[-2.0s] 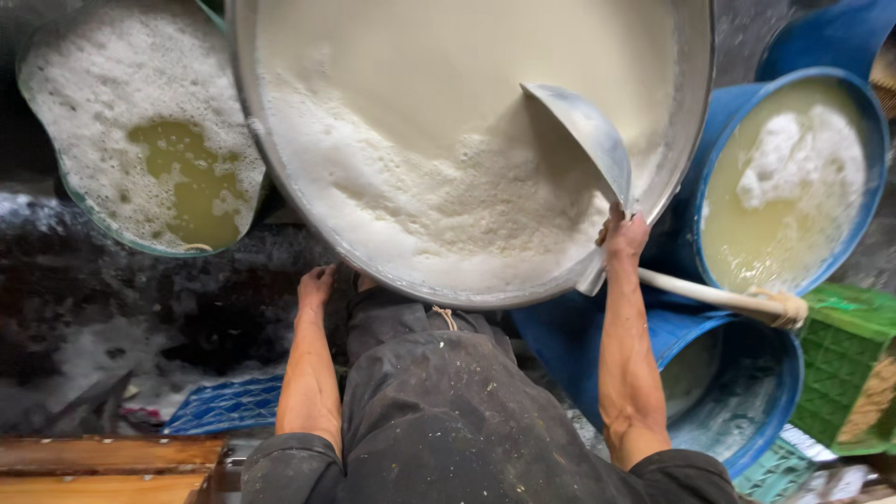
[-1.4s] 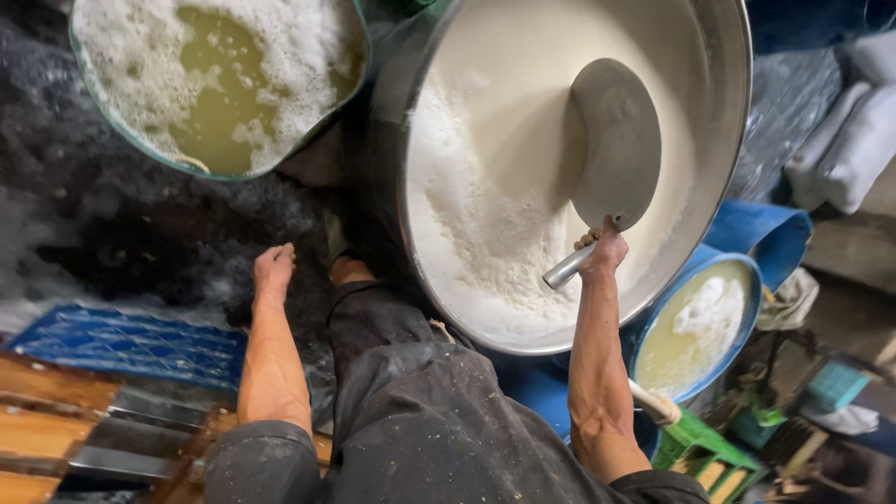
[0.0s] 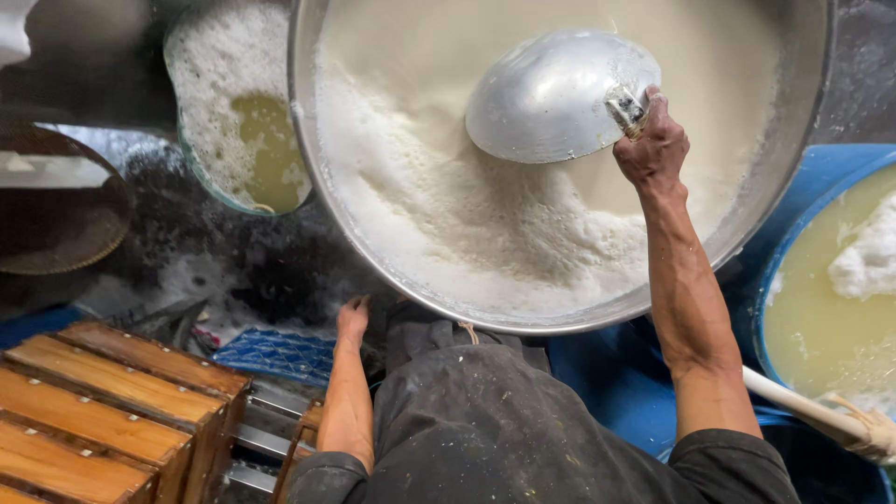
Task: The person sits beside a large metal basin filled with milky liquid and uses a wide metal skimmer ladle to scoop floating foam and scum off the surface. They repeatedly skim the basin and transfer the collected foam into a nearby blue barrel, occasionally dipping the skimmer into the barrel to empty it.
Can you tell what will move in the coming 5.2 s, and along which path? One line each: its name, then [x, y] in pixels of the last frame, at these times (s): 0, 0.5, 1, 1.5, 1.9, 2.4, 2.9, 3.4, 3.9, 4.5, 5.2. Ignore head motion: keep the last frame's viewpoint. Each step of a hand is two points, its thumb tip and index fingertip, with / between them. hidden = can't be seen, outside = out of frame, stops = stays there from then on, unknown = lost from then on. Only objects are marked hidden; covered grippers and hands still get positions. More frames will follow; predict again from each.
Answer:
wide metal skimmer ladle: [563, 98] [637, 123] [659, 171] [660, 113] [614, 26] [515, 47] [554, 96] [634, 112] [673, 165] [658, 133] [562, 12]
left hand: [369, 291]/[368, 293] [369, 268]/[362, 265] [372, 244]/[369, 243] [349, 237]/[353, 243] [334, 242]/[342, 247] [339, 249]/[347, 252] [364, 271]/[365, 275] [388, 278]/[379, 280] [380, 254]/[377, 257] [349, 236]/[352, 242] [339, 249]/[347, 254]
right hand: [632, 133]/[652, 89] [684, 178]/[724, 138] [692, 240]/[705, 233] [662, 186]/[656, 197] [634, 102]/[631, 123] [573, 89]/[586, 83] [625, 123]/[646, 91] [692, 158]/[725, 112] [724, 222]/[753, 207] [661, 205]/[658, 217] [594, 83]/[600, 100]

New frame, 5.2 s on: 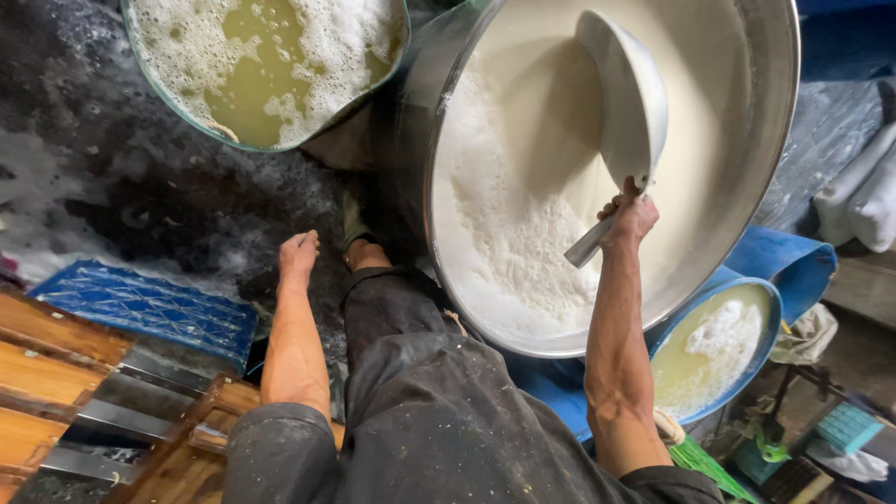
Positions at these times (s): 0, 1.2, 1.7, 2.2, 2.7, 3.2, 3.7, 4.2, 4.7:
wide metal skimmer ladle: [630, 109] [634, 211] [633, 252] [641, 227] [648, 135] [579, 111] [589, 165] [635, 204] [628, 249]
left hand: [317, 222]/[318, 227] [367, 264]/[354, 262] [372, 241]/[357, 235] [345, 212]/[337, 215] [318, 209]/[313, 211] [323, 224]/[323, 229] [347, 256]/[344, 258] [375, 258]/[366, 256] [379, 231]/[369, 236]
right hand: [630, 176]/[626, 190] [650, 256]/[680, 239] [648, 301]/[661, 301] [625, 278]/[615, 284] [645, 204]/[636, 217] [608, 172]/[616, 168] [621, 216]/[648, 191] [642, 252]/[677, 231] [635, 299]/[651, 294]

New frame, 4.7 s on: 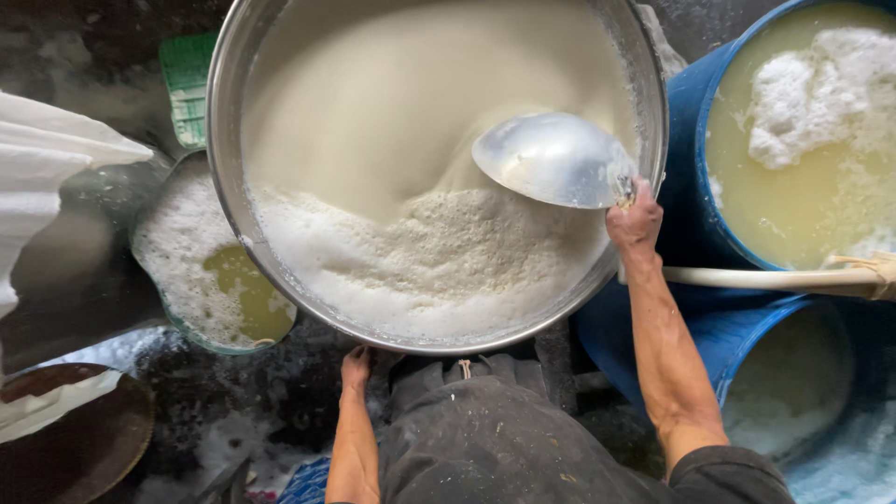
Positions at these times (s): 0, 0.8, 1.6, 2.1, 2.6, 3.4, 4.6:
wide metal skimmer ladle: [557, 161] [482, 110] [378, 159] [451, 152] [529, 135] [558, 160] [377, 148]
left hand: [374, 333]/[378, 340] [337, 352]/[346, 355] [338, 363]/[348, 364] [366, 361]/[374, 362] [380, 356]/[381, 362] [356, 342]/[358, 347] [334, 359]/[341, 357]
right hand: [618, 191]/[630, 170] [524, 157]/[528, 171] [437, 149]/[435, 124] [519, 158]/[516, 115] [591, 159]/[600, 109] [593, 214]/[597, 222] [438, 147]/[443, 133]

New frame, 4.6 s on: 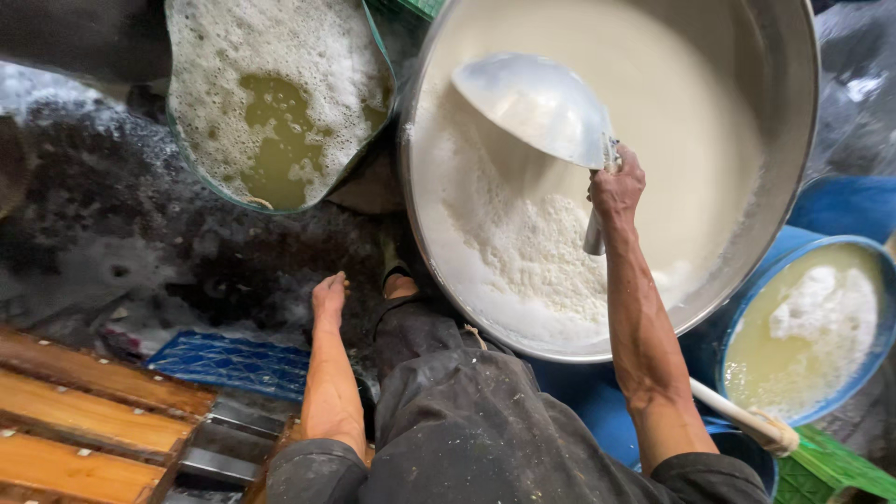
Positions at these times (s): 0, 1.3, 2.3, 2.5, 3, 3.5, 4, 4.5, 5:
wide metal skimmer ladle: [540, 112] [683, 266] outside outside outside [610, 453] [622, 422] [642, 458] [691, 482]
left hand: [344, 265]/[347, 266] [412, 276]/[406, 286] [454, 307]/[439, 313] [483, 324]/[466, 328] [501, 344]/[485, 345] [495, 365]/[477, 367] [509, 373]/[491, 370] [510, 371]/[491, 369] [479, 358]/[457, 357]
right hand: [600, 158]/[607, 148] [707, 335]/[716, 322] outside outside outside [580, 455]/[579, 454] [582, 437]/[586, 444] [593, 486]/[596, 494] outside

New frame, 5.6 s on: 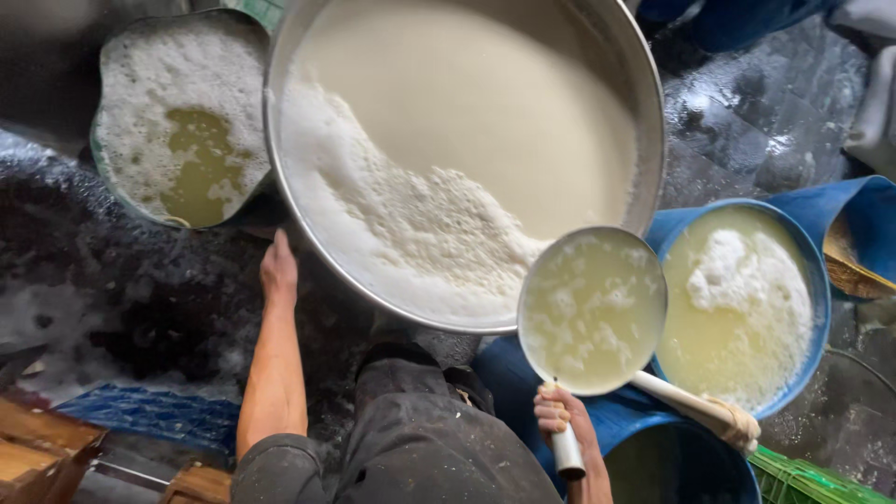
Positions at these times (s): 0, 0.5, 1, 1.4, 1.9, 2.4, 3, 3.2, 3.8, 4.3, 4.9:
wide metal skimmer ladle: [591, 314] [470, 216] [448, 189] [461, 171] [613, 222] outside outside [586, 473] [607, 451] outside [684, 423]
left hand: [279, 227]/[290, 239] [302, 172]/[291, 184] [300, 186]/[289, 196] [296, 185]/[277, 195] [294, 170]/[276, 184] [418, 288]/[399, 289] [426, 340]/[399, 338] [414, 354]/[390, 348] [417, 367]/[393, 367] [424, 373]/[404, 371] [359, 337]/[346, 344]
right hand: [548, 393]/[558, 398] [457, 306]/[462, 307] [436, 276]/[445, 277] [442, 250]/[452, 247] [563, 282]/[570, 288] outside outside [553, 470]/[549, 469] [560, 466]/[565, 480] outside [622, 477]/[631, 490]

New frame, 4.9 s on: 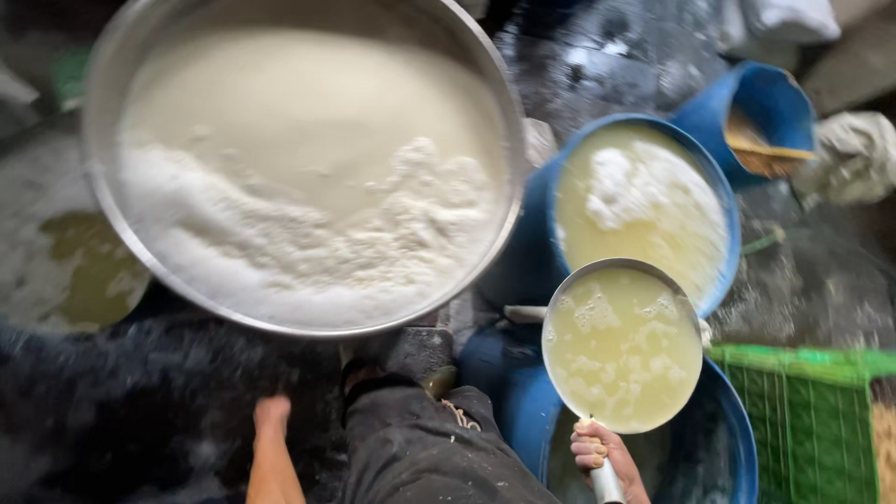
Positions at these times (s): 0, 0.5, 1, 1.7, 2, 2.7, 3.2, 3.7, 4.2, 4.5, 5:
wide metal skimmer ladle: [622, 349] [417, 232] [322, 208] [333, 187] [367, 178] [626, 167] [555, 247] [317, 63] [262, 99] [298, 149] [384, 150]
left hand: [284, 384]/[277, 396] [126, 237]/[133, 246] [164, 233]/[162, 257] [161, 236]/[157, 257] [143, 223]/[147, 245] [296, 391]/[290, 408] [249, 343]/[243, 348] [173, 349]/[179, 358] [147, 339]/[158, 345] [183, 341]/[186, 349] [230, 380]/[227, 389]
right hand: [583, 425]/[595, 434] [423, 328]/[427, 327] [344, 294]/[347, 291] [351, 266]/[357, 262] [374, 261]/[380, 258] [566, 259]/[578, 262] [504, 290]/[509, 305] [357, 134]/[361, 140] [320, 117]/[323, 130] [350, 134]/[363, 119] [426, 145]/[444, 120]

